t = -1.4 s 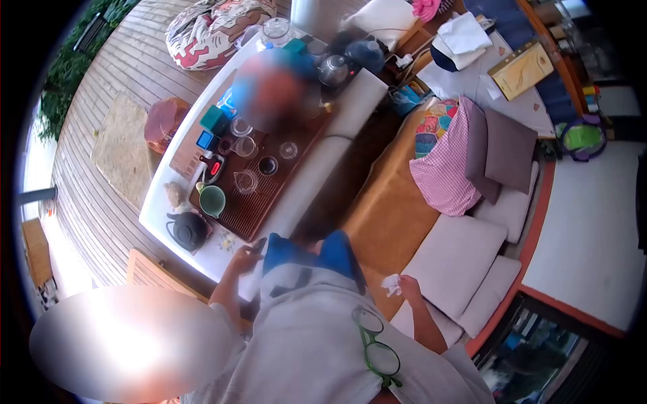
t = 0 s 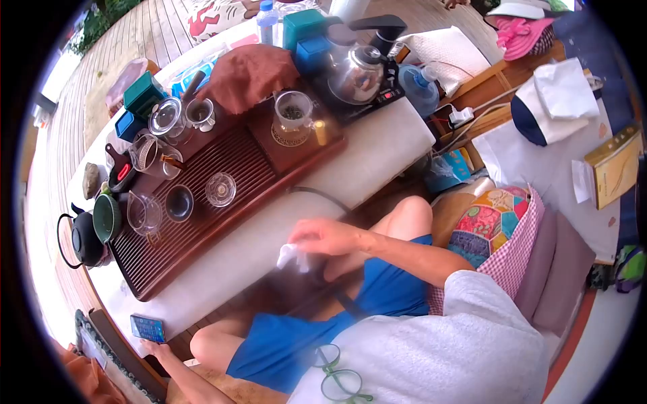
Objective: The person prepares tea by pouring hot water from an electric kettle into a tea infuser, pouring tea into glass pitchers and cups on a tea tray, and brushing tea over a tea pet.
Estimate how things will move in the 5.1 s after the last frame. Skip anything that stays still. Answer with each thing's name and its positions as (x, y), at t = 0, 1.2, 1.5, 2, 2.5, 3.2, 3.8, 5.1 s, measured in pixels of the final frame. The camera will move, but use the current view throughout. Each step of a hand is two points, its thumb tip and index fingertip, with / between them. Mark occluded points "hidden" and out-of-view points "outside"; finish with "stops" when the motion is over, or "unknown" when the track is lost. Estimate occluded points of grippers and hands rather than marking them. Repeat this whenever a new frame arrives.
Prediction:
crumpled white tissue: (293, 258) (251, 248) (252, 242) (250, 250) (245, 248) (238, 252) stops
steel electric kettle: (356, 73) (359, 76) (359, 77) (367, 82) (364, 121) (392, 121) (399, 124) (405, 120)
left hand: (137, 334)/(143, 324) (253, 254)/(259, 245) (247, 249)/(253, 239) (242, 255)/(246, 251) (235, 257)/(240, 251) (230, 263)/(233, 256) stops
right hand: (300, 248)/(292, 245) (393, 78)/(397, 63) (389, 79)/(386, 73) (403, 83)/(404, 84) (399, 104)/(393, 102) (429, 99)/(417, 98) (438, 102)/(432, 101) (442, 98)/(443, 97)

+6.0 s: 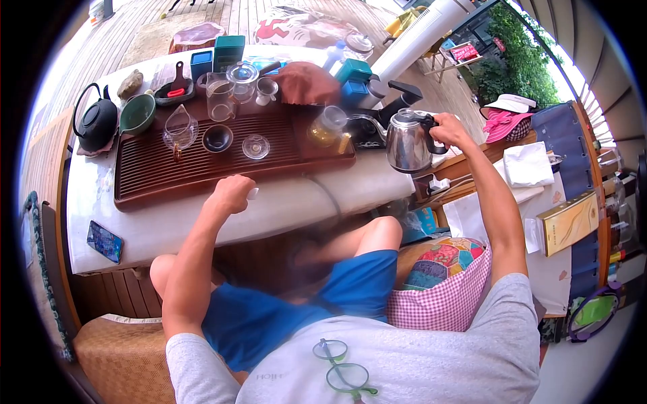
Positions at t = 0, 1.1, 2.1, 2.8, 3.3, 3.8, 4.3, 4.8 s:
steel electric kettle: (411, 141) (383, 138) (377, 118) stops
glass teapot lid: (256, 146) (256, 146) (256, 146) (255, 147) (339, 101) (333, 117) stops
left hand: (238, 199)/(245, 196) (261, 192)/(246, 186) (242, 178)/(233, 178) (216, 176)/(212, 177) (209, 172)/(208, 172) (210, 159)/(200, 146) (209, 153)/(201, 141) (214, 155)/(211, 146)
right hand: (435, 132)/(436, 134) (408, 144)/(405, 141) (393, 129)/(401, 123) (261, 145)/(262, 143) (347, 100)/(348, 97) (330, 124)/(337, 110) (283, 102)/(286, 92) (277, 94)/(278, 91)

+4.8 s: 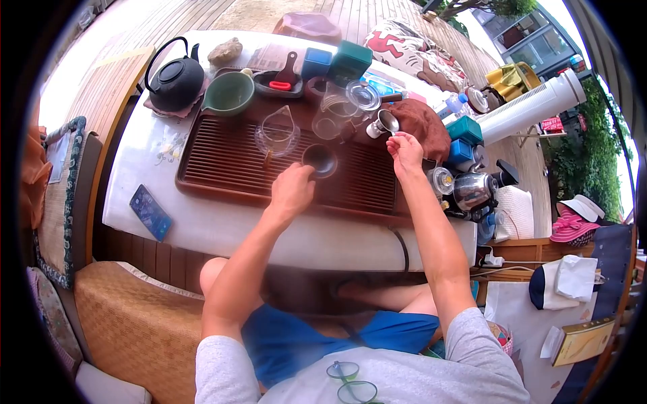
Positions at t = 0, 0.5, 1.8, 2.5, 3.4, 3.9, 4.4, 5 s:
glass teapot lid: (442, 181) (442, 181) (442, 181) (442, 181) (441, 181) (437, 185) (382, 173) (373, 157)
glass infuser teapot: (436, 185) (436, 185) (436, 185) (436, 185) (430, 187) (426, 197) (387, 195) (385, 181)
dark teacup: (318, 161) (320, 163) (374, 167) stops
metal tea strainer: (387, 121) (306, 122) (342, 161) stops
glass pitcher with wooden handle: (277, 132) (277, 132) (314, 164) (336, 169) (339, 168) (338, 169) (334, 173) (334, 173)
left hand: (312, 182)/(311, 170) (308, 181)/(303, 169) (319, 195)/(311, 195) (347, 201)/(337, 199) (344, 201)/(336, 197) (338, 202)/(327, 201) (300, 199)/(302, 199) (290, 198)/(292, 200)
right hand: (395, 136)/(396, 133) (328, 143)/(328, 137) (387, 176)/(391, 175) (440, 202)/(457, 182) (439, 199)/(451, 185) (446, 205)/(449, 186) (405, 184)/(395, 166) (395, 163)/(382, 150)

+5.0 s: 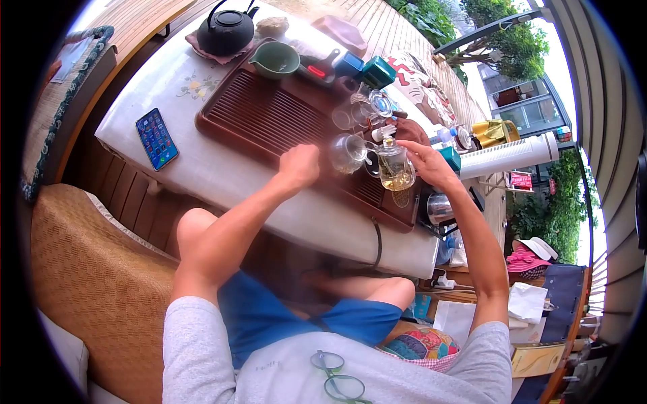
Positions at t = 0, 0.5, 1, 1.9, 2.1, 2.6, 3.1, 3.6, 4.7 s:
glass teapot lid: (390, 146) (391, 151) (391, 149) (403, 165) (403, 156) (381, 136) (377, 137) (375, 138) (429, 175)
glass infuser teapot: (395, 167) (393, 171) (396, 169) (407, 183) (407, 175) (395, 155) (393, 154) (391, 153) (420, 186)
right hand: (407, 154)/(399, 143) (408, 160)/(400, 150) (408, 156)/(400, 145) (417, 170)/(411, 160) (418, 162)/(411, 152) (400, 139)/(389, 132) (394, 135)/(382, 129) (390, 135)/(379, 130) (437, 190)/(437, 176)

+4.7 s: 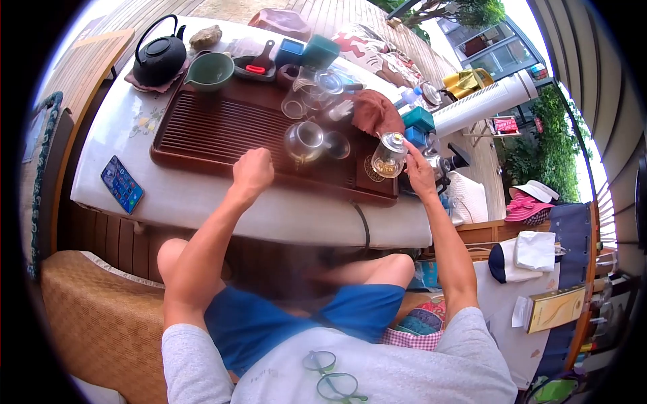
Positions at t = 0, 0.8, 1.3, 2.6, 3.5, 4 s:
glass teapot lid: (394, 142) (397, 158) (400, 159) (358, 174) stops
left hand: (266, 162)/(266, 164) (278, 165)/(275, 165) (278, 164)/(276, 164) (275, 163)/(273, 163) (280, 155)/(277, 156) (276, 156)/(275, 157)
right hand: (407, 156)/(405, 142) (397, 175)/(407, 161) (401, 161)/(405, 151) (354, 181)/(366, 172) (440, 180)/(438, 182) (456, 184)/(455, 185)

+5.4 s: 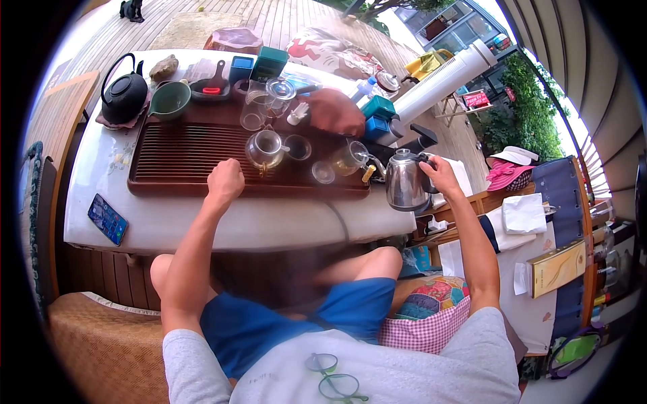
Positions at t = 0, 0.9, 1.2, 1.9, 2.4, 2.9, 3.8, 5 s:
steel electric kettle: (408, 181) (413, 181) (411, 180) (416, 179) (418, 179) (415, 180) (412, 178) (401, 170)

